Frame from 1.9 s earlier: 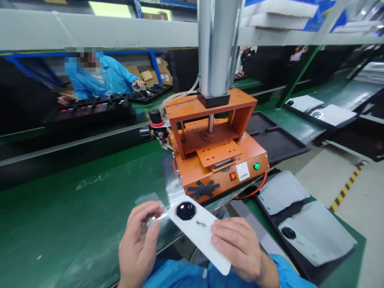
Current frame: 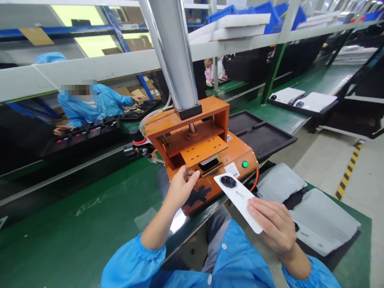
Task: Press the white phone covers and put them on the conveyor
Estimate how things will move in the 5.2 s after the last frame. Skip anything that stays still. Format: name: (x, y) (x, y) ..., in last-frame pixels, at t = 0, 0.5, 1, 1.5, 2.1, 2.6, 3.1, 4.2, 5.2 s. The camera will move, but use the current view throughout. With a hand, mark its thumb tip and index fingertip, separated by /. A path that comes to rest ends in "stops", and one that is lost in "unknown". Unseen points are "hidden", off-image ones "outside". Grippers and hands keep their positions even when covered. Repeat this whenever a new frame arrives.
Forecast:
white phone cover: (240, 199) (224, 170) (224, 157) (208, 157) (205, 160) (207, 161) (207, 161) hidden hidden
white phone cover: hidden (207, 151) (207, 188) (208, 237) (213, 223) (214, 227) (214, 232) hidden hidden
left hand: (200, 171)/(197, 172) (198, 138)/(197, 139) unknown
right hand: (260, 217)/(248, 208) (240, 185)/(228, 180) (236, 170)/(223, 165) (208, 158)/(200, 156) (204, 179)/(204, 162) (252, 175)/(247, 163) (240, 230)/(237, 213) unknown

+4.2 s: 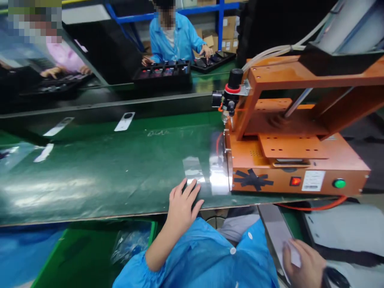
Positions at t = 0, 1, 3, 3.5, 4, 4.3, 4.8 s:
white phone cover: (124, 122) (124, 122) (154, 112) (157, 110) (176, 193) (181, 194) (177, 192)
left hand: (200, 201)/(201, 187) (190, 165)/(189, 160) (156, 120)/(151, 118) (163, 113)/(160, 110) (191, 212)/(185, 189) (188, 218)/(180, 196) (193, 217)/(185, 196)

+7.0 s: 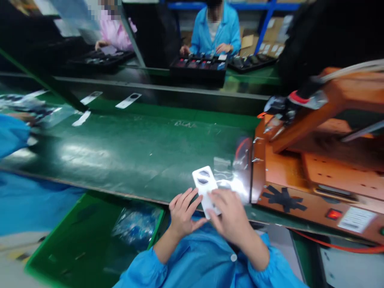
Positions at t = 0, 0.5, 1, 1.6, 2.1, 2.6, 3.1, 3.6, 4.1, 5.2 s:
white phone cover: hidden hidden hidden hidden hidden (292, 214) (261, 250) (271, 262) (281, 248) (305, 273)
white phone cover: (208, 191) (205, 197) (315, 260) (356, 211) (349, 198) (348, 187) (317, 177) (313, 173) (321, 175) (319, 183)
left hand: (206, 217)/(202, 197) (193, 212)/(191, 192) (276, 193)/(272, 183) unknown
right hand: (210, 208)/(206, 192) (210, 218)/(207, 212) outside (365, 247)/(369, 234) (354, 223)/(346, 208) (361, 212)/(345, 196) (320, 186)/(311, 173) (309, 171)/(311, 169) (343, 185)/(346, 177) outside/(305, 276)

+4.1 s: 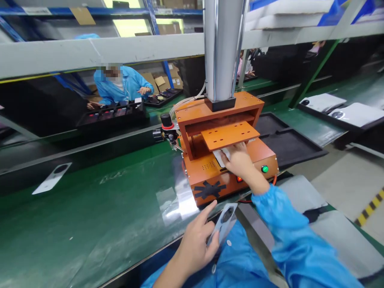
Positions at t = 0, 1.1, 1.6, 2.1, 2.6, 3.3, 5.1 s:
white phone cover: (223, 225) (248, 229) (311, 260) hidden hidden hidden hidden
white phone cover: (52, 178) (52, 178) (52, 178) (52, 178) (52, 178) (52, 178) (87, 156)
left hand: (215, 232)/(214, 240) (222, 250)/(227, 237) unknown
right hand: (228, 157)/(228, 151) (255, 236)/(251, 230) (319, 261)/(320, 264) unknown

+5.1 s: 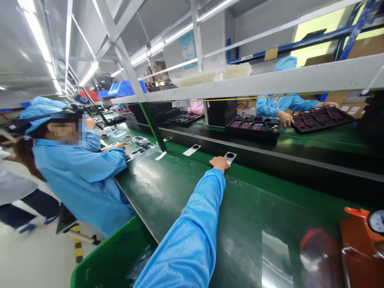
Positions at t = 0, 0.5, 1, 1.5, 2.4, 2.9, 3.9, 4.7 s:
white phone cover: (229, 159) (238, 165) outside outside outside outside outside hidden
left hand: (228, 163)/(223, 160) (236, 163)/(233, 159) outside outside outside outside outside outside

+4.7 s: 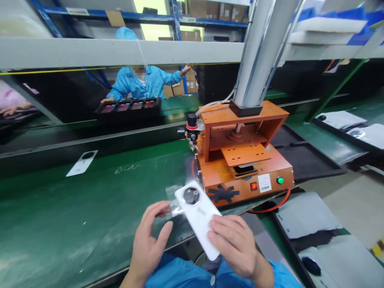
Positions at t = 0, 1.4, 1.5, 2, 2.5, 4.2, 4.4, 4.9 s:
white phone cover: hidden (231, 196) (230, 224) (227, 239) hidden hidden hidden hidden
white phone cover: (201, 218) (241, 161) (238, 160) (237, 162) (239, 165) hidden hidden hidden
left hand: (168, 221)/(169, 206) (233, 184)/(232, 190) (231, 212)/(231, 218) (225, 233)/(223, 244) (223, 225)/(221, 233) (185, 241)/(189, 225) (181, 249)/(185, 230) (160, 174)/(158, 169)
right hand: (224, 246)/(206, 238) (247, 167)/(239, 162) (245, 165)/(236, 161) (243, 168)/(236, 161) (263, 192)/(268, 180) (277, 252)/(277, 236) (232, 251)/(225, 243) (171, 223)/(164, 219)

